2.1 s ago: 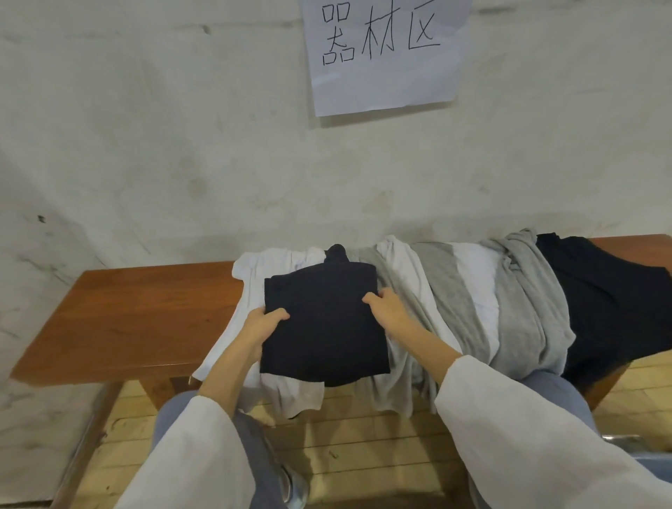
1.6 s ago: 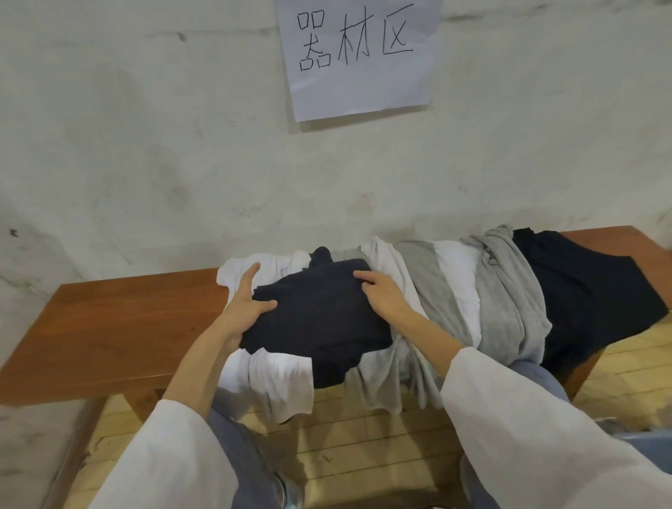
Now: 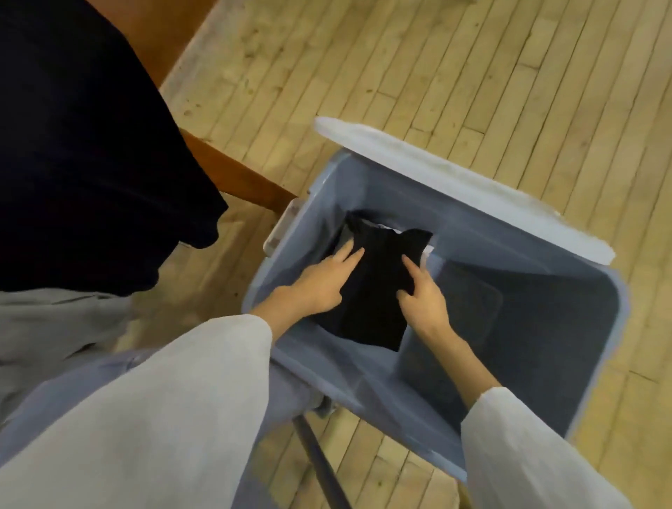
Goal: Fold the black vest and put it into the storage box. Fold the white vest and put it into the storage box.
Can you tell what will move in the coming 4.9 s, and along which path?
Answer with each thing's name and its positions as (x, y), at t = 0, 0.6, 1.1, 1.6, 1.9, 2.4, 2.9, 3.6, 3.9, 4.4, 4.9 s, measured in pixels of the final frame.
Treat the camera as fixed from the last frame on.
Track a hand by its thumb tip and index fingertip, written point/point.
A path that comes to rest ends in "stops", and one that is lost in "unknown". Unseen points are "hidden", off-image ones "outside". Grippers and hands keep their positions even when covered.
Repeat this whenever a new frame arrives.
black vest: (376, 283) (373, 269) (358, 267) (358, 267) (358, 267) hidden hidden hidden hidden hidden hidden
left hand: (329, 282)/(362, 240) (334, 303)/(326, 284) (332, 257)/(340, 248) outside outside outside outside unknown
right hand: (403, 292)/(404, 251) (401, 297)/(413, 264) (346, 254)/(343, 256) outside outside outside outside unknown

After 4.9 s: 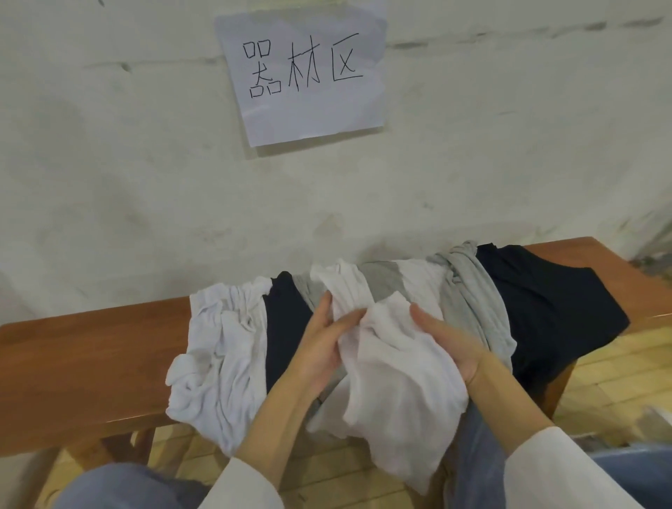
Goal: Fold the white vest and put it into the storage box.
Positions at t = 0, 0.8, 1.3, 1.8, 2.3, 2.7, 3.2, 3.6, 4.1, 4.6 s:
white vest: (397, 383) (359, 340) (305, 351) (285, 347) (291, 343) (330, 355) (316, 276) (318, 337) (313, 324) (345, 332)
left hand: (364, 313)/(354, 284) (319, 337)/(305, 353) (223, 308)/(229, 301) (243, 316)/(260, 310) (236, 310)/(239, 305) (242, 311)/(254, 310) (241, 219)/(229, 211) (253, 331)/(245, 329) (212, 328)/(217, 336) (219, 316)/(235, 308)
right hand: (408, 315)/(376, 326) (375, 292)/(383, 300) (397, 273)/(387, 274) (333, 303)/(337, 308) (358, 286)/(354, 295) (411, 266)/(402, 273) (379, 194)/(384, 194) (385, 305)/(397, 328) (395, 317)/(394, 321) (448, 317)/(440, 311)

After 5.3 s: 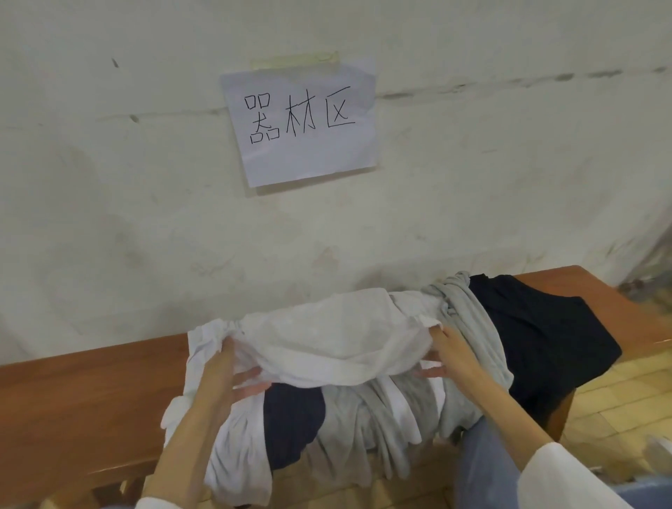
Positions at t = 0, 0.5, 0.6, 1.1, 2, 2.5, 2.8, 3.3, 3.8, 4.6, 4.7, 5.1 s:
white vest: (334, 341) (322, 262) (320, 260) (340, 389) (340, 364) (339, 361) (340, 360) (342, 357) (336, 355) (355, 367) stops
left hand: (239, 340)/(251, 344) (174, 226)/(202, 214) (173, 214)/(186, 224) (200, 444)/(212, 437) (241, 328)/(241, 335) (244, 307)/(245, 308) (246, 326)/(246, 322) (253, 335)/(242, 346) (254, 387)/(245, 391) (241, 391)/(234, 378) (249, 350)/(252, 337) (260, 326)/(252, 336)
right hand: (424, 328)/(413, 332) (444, 199)/(430, 206) (461, 192)/(466, 205) (489, 389)/(484, 391) (417, 319)/(423, 323) (410, 321)/(416, 318) (416, 314)/(419, 317) (415, 302)/(412, 303) (424, 312)/(430, 319) (455, 332)/(453, 329) (440, 319)/(433, 309) (443, 301)/(447, 303)

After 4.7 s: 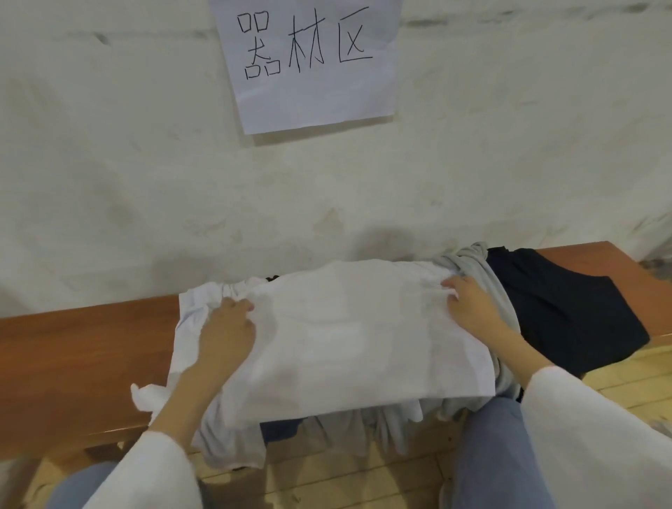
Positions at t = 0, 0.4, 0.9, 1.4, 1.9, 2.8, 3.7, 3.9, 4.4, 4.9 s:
white vest: (355, 341) (356, 340) (345, 334) (341, 329) (346, 338) (350, 341) (343, 349) (344, 342) (347, 323) (357, 336)
left hand: (243, 318)/(247, 304) (256, 293)/(247, 304) (247, 298)/(229, 283) (224, 361)/(227, 369) (180, 377)/(181, 385) (228, 307)/(227, 308) (307, 272)/(291, 271) (307, 232)/(308, 234) (291, 172)/(294, 176) (295, 287)/(291, 285)
right hand: (453, 295)/(446, 284) (459, 276)/(462, 278) (433, 271)/(456, 258) (461, 312)/(461, 315) (512, 339)/(505, 335) (452, 268)/(454, 273) (369, 260)/(379, 259) (371, 257)/(369, 251) (398, 200)/(389, 208) (403, 271)/(406, 253)

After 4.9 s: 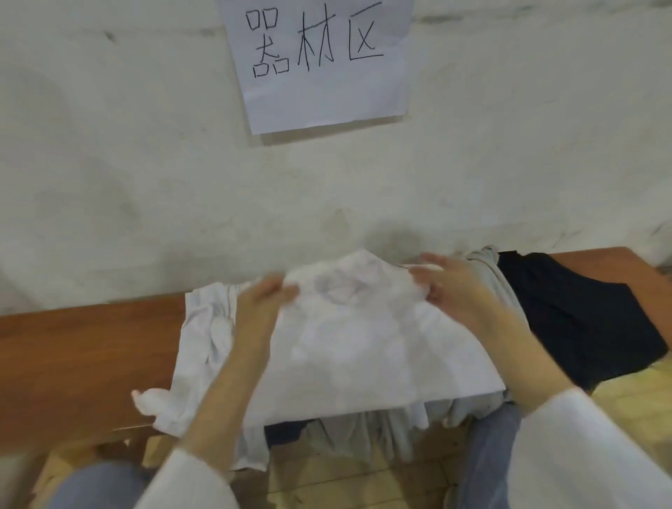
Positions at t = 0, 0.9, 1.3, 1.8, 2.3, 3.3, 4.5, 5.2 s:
white vest: (362, 341) (358, 342) (358, 347) stops
left hand: (300, 290)/(297, 289) (310, 376)/(314, 378) (298, 401)/(294, 404) (301, 289)/(305, 295) (298, 285)/(293, 301) (308, 431)/(280, 449) (268, 293)/(270, 294) (253, 292)/(242, 285)
right hand: (411, 276)/(414, 257) (408, 356)/(410, 356) (423, 383)/(430, 391) (377, 274)/(385, 291) (401, 279)/(401, 288) (411, 397)/(433, 410) (391, 281)/(395, 287) (422, 291)/(423, 283)

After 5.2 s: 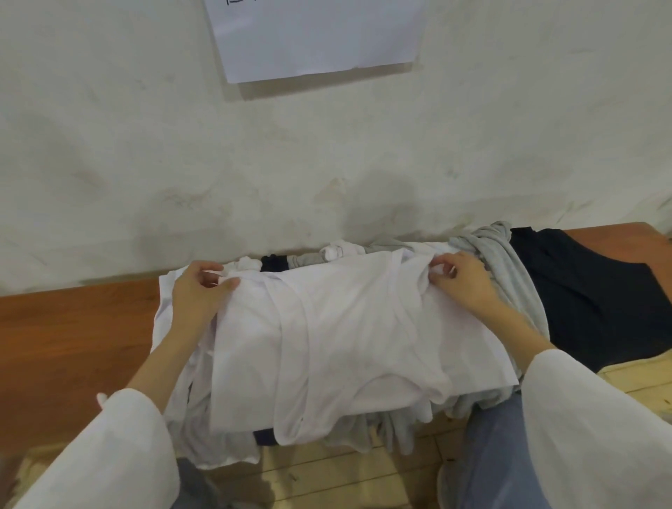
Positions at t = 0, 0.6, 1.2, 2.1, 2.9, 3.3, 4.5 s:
white vest: (352, 338) (345, 329) (350, 328) (348, 330) (351, 327) (361, 325) (349, 330)
left hand: (236, 277)/(223, 269) (231, 271)/(224, 280) (322, 370)/(301, 382) (288, 349)/(288, 355) (271, 277)/(271, 294) (274, 260)/(272, 265) (458, 391)/(451, 346)
right hand: (428, 274)/(428, 264) (427, 252)/(436, 254) (411, 335)/(436, 348) (421, 330)/(435, 342) (369, 258)/(375, 246) (293, 391)/(305, 375) (482, 333)/(477, 334)

